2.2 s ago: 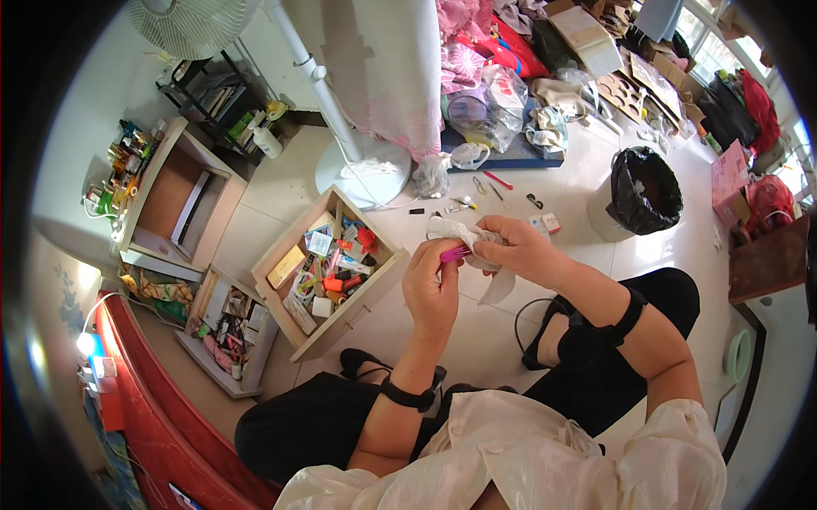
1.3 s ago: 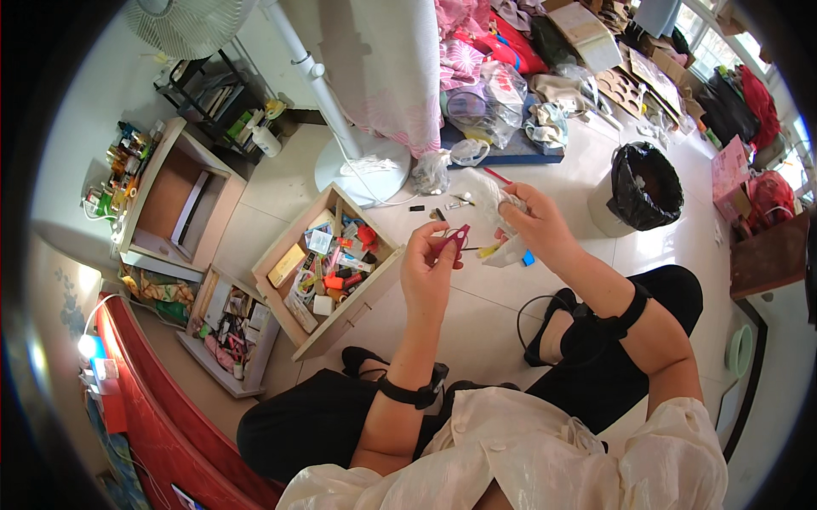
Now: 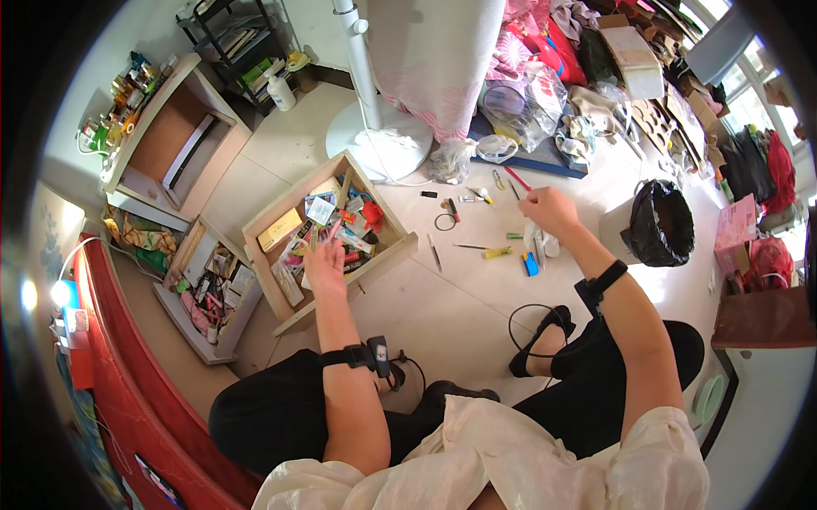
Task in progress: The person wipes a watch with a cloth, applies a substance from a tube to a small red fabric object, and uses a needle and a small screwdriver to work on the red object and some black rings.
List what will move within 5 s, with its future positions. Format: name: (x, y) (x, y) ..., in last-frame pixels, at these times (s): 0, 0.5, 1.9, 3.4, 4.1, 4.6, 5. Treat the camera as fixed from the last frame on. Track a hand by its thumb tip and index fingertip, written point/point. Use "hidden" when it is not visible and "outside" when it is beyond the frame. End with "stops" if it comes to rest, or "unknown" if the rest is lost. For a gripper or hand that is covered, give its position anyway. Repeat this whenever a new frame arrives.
white cloth: (540, 238) (467, 243) (466, 194) (519, 204) (385, 224) (485, 201) (498, 214)
short dark stick: (453, 209) (454, 209) (442, 242) hidden hidden hidden hidden
small metal key clip: (498, 180) (498, 180) (498, 180) (498, 180) (371, 198) hidden hidden
left hand: (316, 243)/(320, 240) (438, 236)/(442, 229) (455, 249)/(458, 247) (439, 216)/(439, 209) (460, 244)/(462, 238) stops
right hand: (525, 208)/(528, 211) (459, 225)/(467, 227) (431, 198)/(429, 193) (515, 192)/(519, 192) (377, 208)/(377, 208) (490, 205)/(488, 194) (494, 208)/(493, 205)

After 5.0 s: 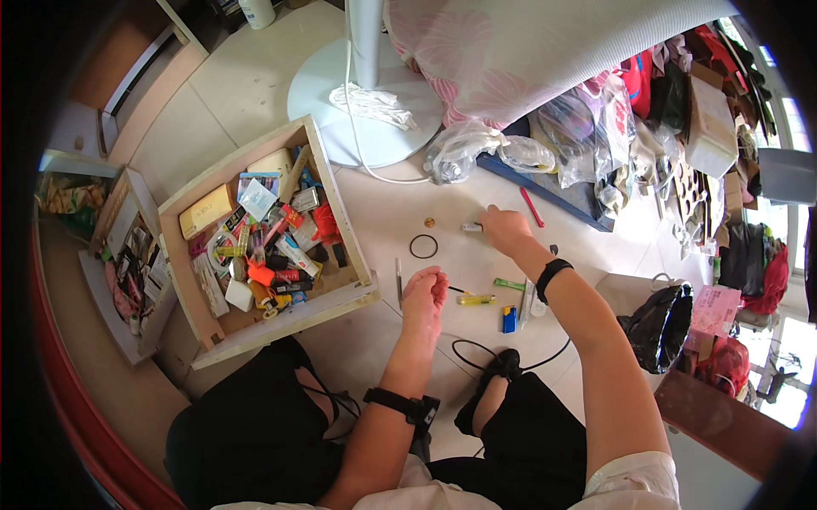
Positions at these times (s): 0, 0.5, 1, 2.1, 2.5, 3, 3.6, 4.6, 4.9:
white cloth: (493, 238) (462, 308) (478, 294) (539, 255) (517, 297) (585, 391) (614, 379) (589, 448) (485, 477)
long flat red stick: (531, 207) (531, 207) (531, 207) (528, 213) (492, 223) (550, 318) (501, 399) (509, 424) (454, 461)
small silver tube: (471, 228) (429, 267) (414, 278) (455, 271) (465, 298) (486, 443) outside (451, 496) outside
small yellow and black screwdriver: (474, 230) (463, 245) (450, 263) (453, 293) (485, 322) (490, 410) hidden (432, 465) (405, 489)
left hand: (433, 276)/(437, 268) (443, 262)/(445, 255) (399, 259)/(414, 255) (437, 252)/(457, 260) (493, 267)/(494, 252) (528, 360)/(526, 356) (461, 444)/(474, 426) (469, 427)/(479, 428) (444, 440)/(469, 444)
right hand: (491, 230)/(490, 225) (450, 286)/(453, 275) (464, 280)/(468, 271) (537, 227)/(540, 222) (502, 272)/(510, 260) (602, 391)/(610, 373) (644, 380)/(645, 345) (625, 464)/(635, 384) (491, 485)/(455, 484)

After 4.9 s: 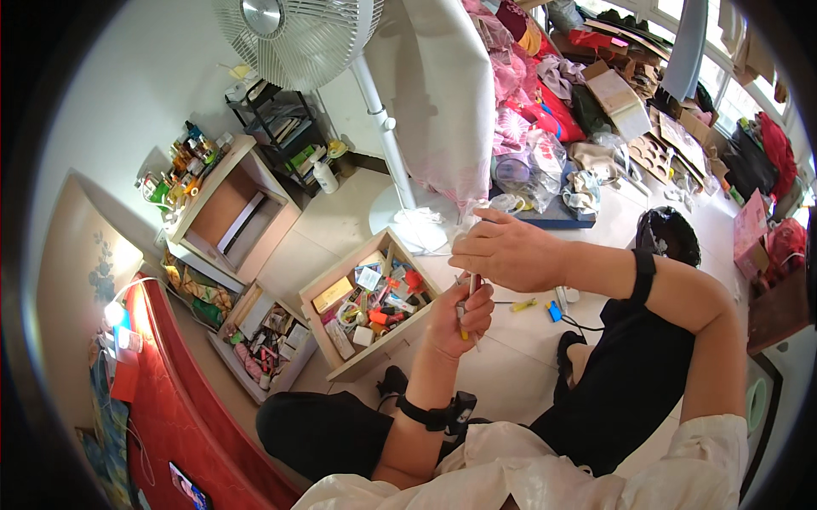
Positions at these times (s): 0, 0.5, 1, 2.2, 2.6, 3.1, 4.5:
white cloth: (465, 245) (475, 243) (483, 258) (474, 259) (473, 279) (479, 273) (524, 294)
long flat red stick: (474, 282) (447, 245) (455, 246) (433, 257) (439, 265) (461, 252) hidden
small silver tube: (461, 309) (465, 300) (457, 278) (441, 275) (433, 278) hidden (470, 282)
small yellow and black screwdriver: (466, 334) (469, 323) hidden (467, 316) (460, 320) (477, 323) (456, 324)
left hand: (468, 279)/(478, 274) (459, 264)/(468, 263) (473, 265)/(471, 273) (456, 261)/(455, 262) (444, 264)/(456, 263) (468, 261)/(477, 262) (473, 287)/(469, 254)
right hand: (484, 270)/(461, 260) (478, 243)/(481, 225) (478, 251)/(478, 236) (472, 264)/(475, 253) (487, 294)/(481, 278) (483, 269)/(481, 260) (519, 266)/(515, 265)

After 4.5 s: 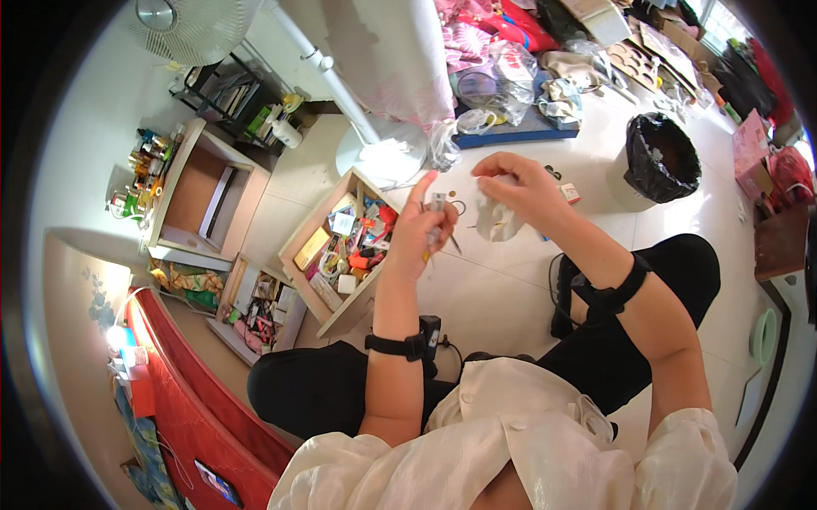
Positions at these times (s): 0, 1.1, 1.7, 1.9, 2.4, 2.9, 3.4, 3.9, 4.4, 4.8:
white cloth: (495, 213) (479, 190) (488, 209) (482, 199) (455, 199) (444, 207) (481, 189) (515, 191) (500, 201) (486, 218)
small silver tube: (435, 207) (473, 198) (469, 210) (462, 201) (450, 206) (436, 210) (437, 198) (402, 213) hidden hidden
small yellow and black screwdriver: (426, 255) (459, 261) (461, 261) (461, 260) (455, 259) (448, 257) (431, 252) (418, 248) (406, 245) (461, 250)
left hand: (437, 212)/(431, 176) (468, 204)/(477, 211) (485, 214)/(485, 210) (474, 202)/(476, 196) (459, 207)/(457, 198) (444, 200)/(449, 196) (448, 193)/(447, 191) (413, 206)/(406, 200) (373, 190)/(388, 186) (440, 190)/(452, 173)
right hand: (483, 182)/(480, 180) (489, 183)/(478, 171) (477, 192)/(477, 184) (476, 185)/(475, 176) (471, 198)/(459, 186) (461, 211)/(444, 197) (479, 186)/(470, 167) (506, 159)/(506, 153) (489, 163)/(483, 164) (461, 204)/(460, 203)

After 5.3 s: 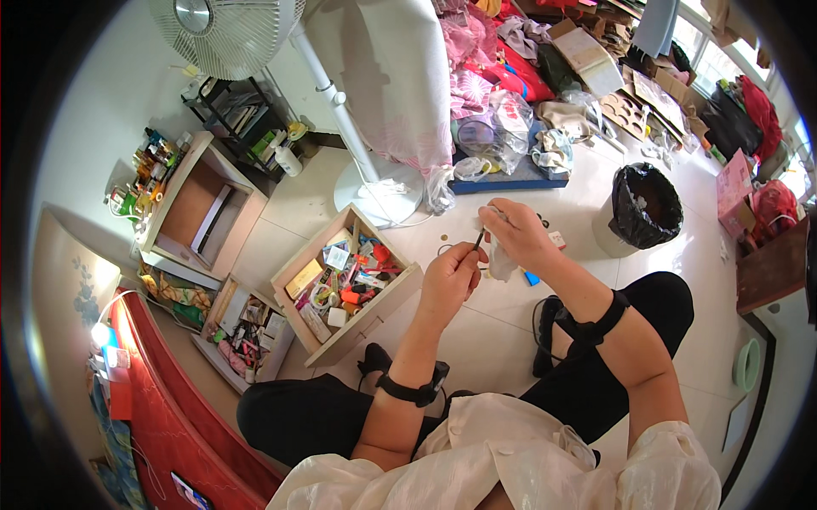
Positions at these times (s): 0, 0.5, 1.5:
white cloth: (500, 252) (480, 248) (480, 275)
small yellow and black screwdriver: (479, 240) (470, 241) (436, 249)
left hand: (476, 254)/(486, 263) (471, 246)/(485, 260) (417, 235)/(419, 242)
right hand: (483, 213)/(487, 227) (467, 234)/(461, 233) (455, 265)/(469, 274)

